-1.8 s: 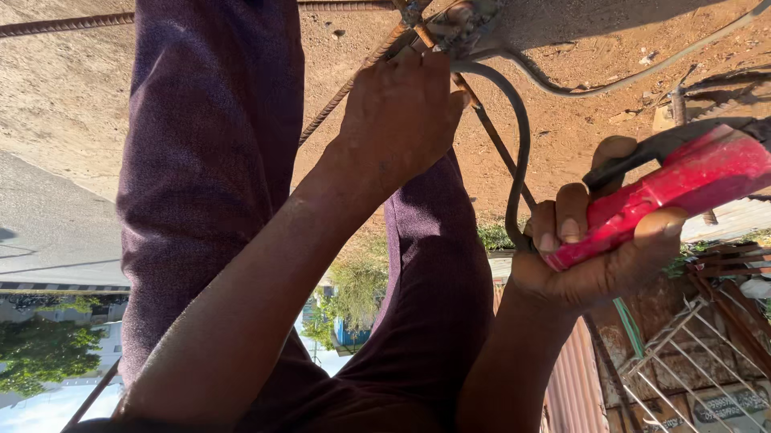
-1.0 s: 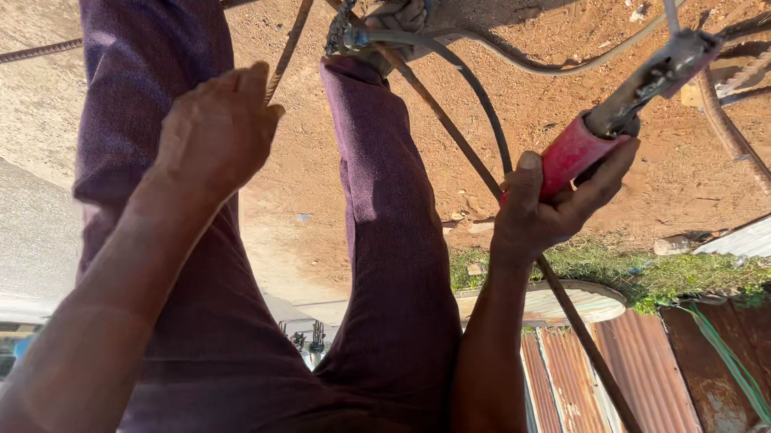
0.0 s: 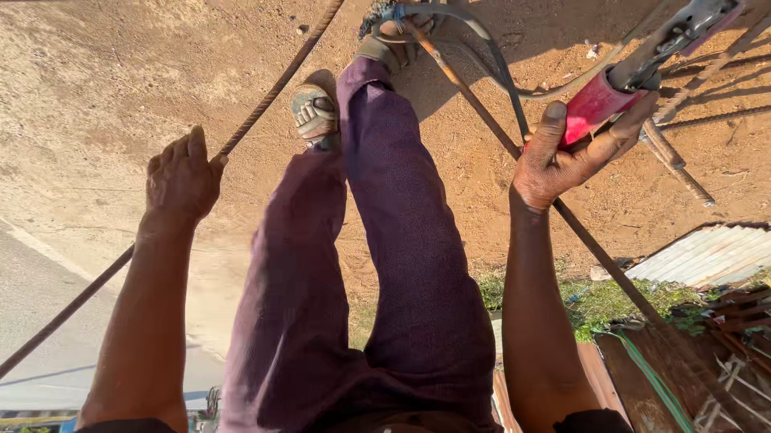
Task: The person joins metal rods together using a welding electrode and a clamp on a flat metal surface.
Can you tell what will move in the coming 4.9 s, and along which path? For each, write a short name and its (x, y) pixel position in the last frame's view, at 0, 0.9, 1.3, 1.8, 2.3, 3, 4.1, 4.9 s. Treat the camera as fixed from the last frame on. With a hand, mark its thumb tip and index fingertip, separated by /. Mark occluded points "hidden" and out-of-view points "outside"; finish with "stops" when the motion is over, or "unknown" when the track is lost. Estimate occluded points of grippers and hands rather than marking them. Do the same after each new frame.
red-handled welding electrode holder: (602, 101) (545, 136) (551, 108) (531, 144) (508, 157) (550, 154) (616, 59) outside
left hand: (223, 150)/(195, 121) (224, 160)/(214, 165) (226, 153)/(219, 162) (219, 167)/(202, 176) (240, 156)/(210, 131) (303, 75)/(287, 77) outside outside
right hand: (560, 105)/(646, 107) (519, 139)/(593, 121) (521, 118)/(607, 93) (505, 151)/(607, 127) (491, 156)/(585, 136) (517, 166)/(621, 133) (556, 98)/(724, 41) outside

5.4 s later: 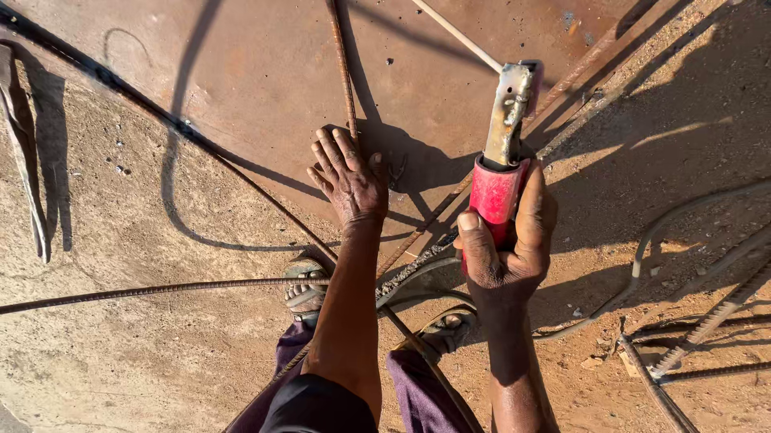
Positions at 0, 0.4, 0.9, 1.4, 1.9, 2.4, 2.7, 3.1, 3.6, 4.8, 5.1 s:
red-handled welding electrode holder: (495, 195) (617, 278) (620, 212) (508, 229) (615, 269) (742, 318) (635, 280) (621, 294) stops
slag-crusted metal rod: (560, 142) (560, 142) (560, 142) (560, 142) (560, 142) (560, 142) (560, 142) (560, 142) (607, 194) (555, 201) (568, 214)
left hand: (376, 152)/(335, 131) (368, 149)/(324, 125) (368, 142)/(325, 118) (381, 139)/(339, 119) (373, 156)/(328, 137) (371, 135)/(324, 118) (373, 133)/(333, 111) (367, 145)/(325, 122) (367, 140)/(324, 116) (359, 148)/(323, 124) (359, 153)/(325, 123)
right hand: (472, 218)/(533, 170) (522, 233)/(566, 174) (509, 205)/(552, 146) (416, 243)/(454, 182) (438, 246)/(508, 208) (538, 249)/(567, 198) (630, 280)/(616, 263) (534, 181)/(525, 166) (601, 157)/(587, 152) (543, 185)/(509, 181) (560, 199)/(519, 209)

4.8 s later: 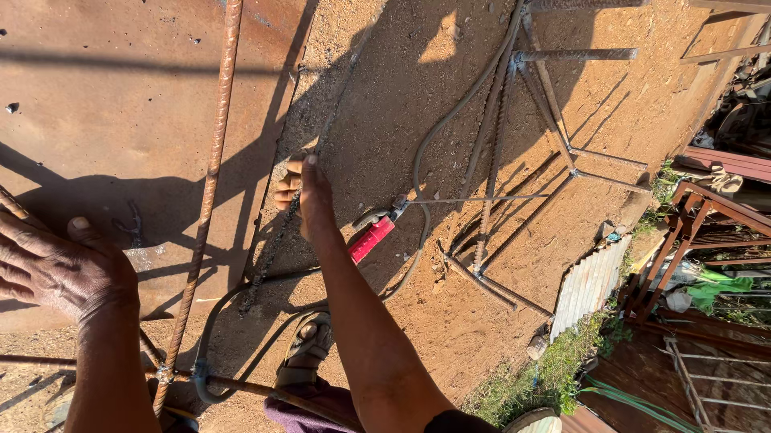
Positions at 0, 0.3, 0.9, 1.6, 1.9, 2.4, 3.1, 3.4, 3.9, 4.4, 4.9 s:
slag-crusted metal rod: (306, 174) (313, 182) (350, 145) (282, 112) (336, 158) (422, 172) (256, 117) (260, 142) (325, 162) (363, 160) (319, 150)
left hand: (75, 228)/outside (81, 233)/outside (84, 231)/(10, 223) (83, 233)/(14, 233) (81, 234)/(7, 231) (80, 225)/(9, 224) (74, 235)/(30, 222) (85, 230)/(31, 219) (83, 223)/(18, 222) (81, 231)/(30, 220) (68, 241)/(34, 231)
right hand: (313, 160)/(288, 171) (331, 166)/(306, 193) (401, 128)/(360, 148) (349, 75)/(320, 43) (344, 133)/(323, 148) (436, 124)/(425, 150) (293, 128)/(305, 120) (273, 128)/(250, 141) (332, 158)/(309, 180) (353, 157)/(336, 188) (335, 146)/(317, 186)

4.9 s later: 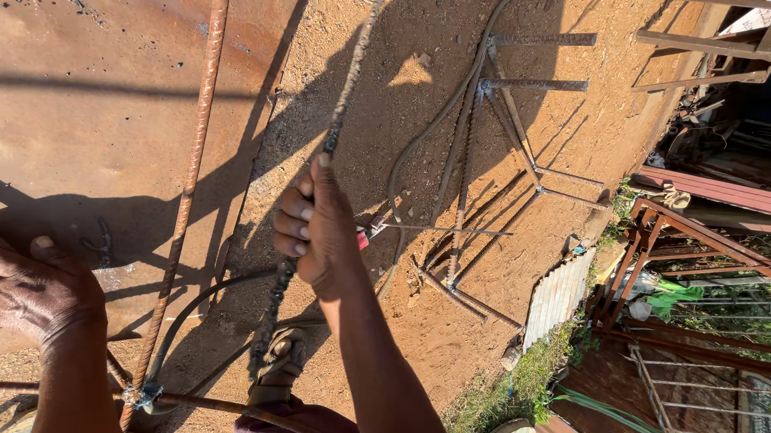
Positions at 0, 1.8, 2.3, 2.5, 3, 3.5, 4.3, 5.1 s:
red-handled welding electrode holder: (361, 241) (361, 241) (361, 241) (361, 241) (361, 241) (361, 241) (361, 241) (420, 227)
slag-crusted metal rod: (320, 168) hidden hidden hidden (257, 182) (267, 168) hidden (217, 208)

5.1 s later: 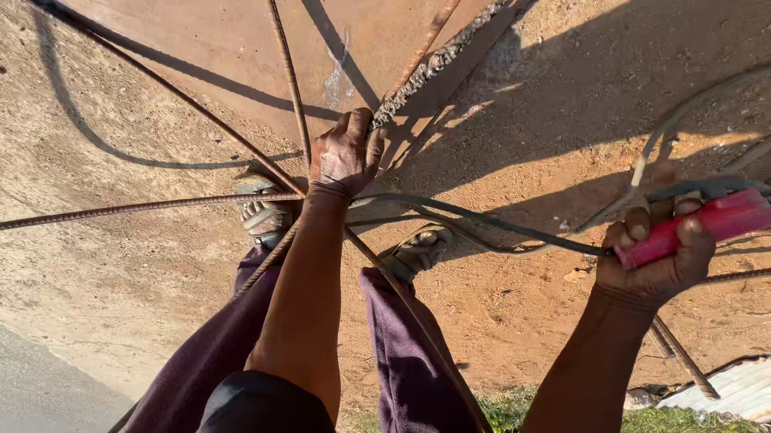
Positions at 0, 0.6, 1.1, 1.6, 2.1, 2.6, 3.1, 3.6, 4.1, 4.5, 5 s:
red-handled welding electrode holder: (705, 225) (468, 77) (451, 106) (485, 94) (493, 135) (472, 109) (499, 98) (501, 94) (500, 91) (481, 89) (478, 86)
slag-crusted metal rod: (436, 60) (420, 80) outside outside outside outside outside outside outside outside outside
right hand: (690, 226)/(680, 218) (436, 108)/(500, 62) (426, 127)/(483, 86) (466, 87)/(459, 102) (452, 134)/(472, 130) (445, 111)/(456, 110) (472, 90)/(466, 102) (476, 89)/(471, 97) (474, 86)/(469, 92) (453, 86)/(462, 87) (448, 86)/(457, 91)

